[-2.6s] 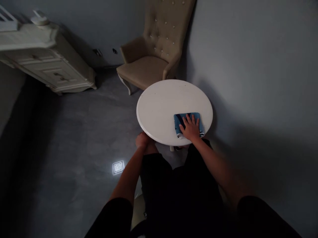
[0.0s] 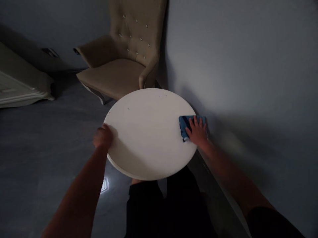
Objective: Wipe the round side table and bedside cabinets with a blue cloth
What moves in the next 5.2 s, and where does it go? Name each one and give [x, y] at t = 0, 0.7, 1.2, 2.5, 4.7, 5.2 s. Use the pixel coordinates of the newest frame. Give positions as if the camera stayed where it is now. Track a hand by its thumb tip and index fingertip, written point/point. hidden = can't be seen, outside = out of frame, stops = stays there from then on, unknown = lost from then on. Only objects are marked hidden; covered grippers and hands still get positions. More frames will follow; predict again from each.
folded blue cloth: [193, 128] [178, 104] [177, 112] [176, 119] [162, 96] [171, 137]
right hand: [186, 128]/[189, 119] [170, 102]/[173, 96] [170, 112]/[172, 104] [168, 120]/[170, 111] [153, 93]/[157, 88] [161, 139]/[163, 128]

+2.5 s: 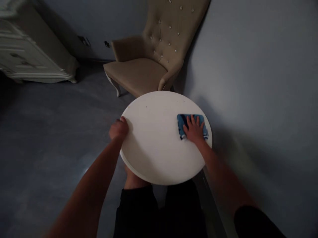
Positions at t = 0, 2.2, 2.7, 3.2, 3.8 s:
folded blue cloth: [192, 126] [181, 100] [185, 143] [182, 135] [179, 109]
right hand: [184, 125]/[187, 117] [173, 96]/[178, 92] [175, 143]/[178, 132] [173, 133]/[176, 124] [170, 107]/[175, 101]

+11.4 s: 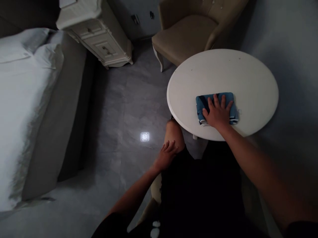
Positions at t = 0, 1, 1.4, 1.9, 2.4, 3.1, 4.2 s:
folded blue cloth: [216, 108] [204, 62] [202, 115] [198, 103] [196, 57] [191, 125] [177, 90]
left hand: [173, 154]/[178, 147] [171, 115]/[172, 116] [174, 121]/[173, 122] [169, 117]/[167, 122] [165, 114]/[165, 120] [170, 115]/[169, 121] [174, 116]/[172, 118]
right hand: [204, 110]/[209, 96] [191, 57]/[200, 54] [191, 117]/[192, 104] [187, 106]/[189, 94] [187, 54]/[193, 48] [183, 131]/[181, 119] [168, 93]/[168, 84]

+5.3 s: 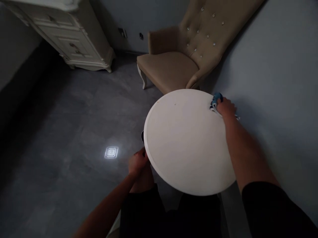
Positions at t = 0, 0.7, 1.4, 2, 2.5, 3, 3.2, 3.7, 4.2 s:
folded blue cloth: hidden [156, 142] [235, 140] [179, 95] [167, 179] [236, 152] [232, 125] [183, 94] [164, 172]
left hand: [147, 151]/[147, 153] [147, 156]/[146, 156] [148, 154]/[147, 158] [144, 150]/[145, 154] [146, 157]/[146, 161] [145, 157]/[146, 162] [144, 154]/[146, 159] [143, 151]/[146, 155] [145, 160]/[146, 161]

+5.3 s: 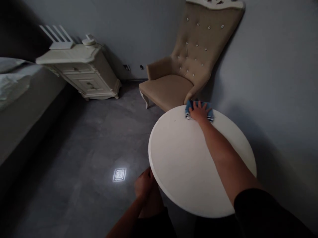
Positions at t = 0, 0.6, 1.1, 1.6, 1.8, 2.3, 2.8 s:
folded blue cloth: [199, 110] [191, 201] [240, 146] [185, 129] [180, 158] [240, 173] [183, 139]
left hand: [152, 170]/[153, 174] [159, 179]/[158, 178] [156, 175]/[157, 177] [156, 172]/[156, 173] [160, 175]/[159, 174] [158, 176]/[158, 178] [158, 175]/[158, 174]
right hand: [189, 107]/[195, 103] [180, 214]/[172, 191] [234, 142]/[239, 135] [175, 128]/[179, 118] [169, 164]/[168, 149] [228, 169]/[230, 156] [172, 139]/[176, 128]

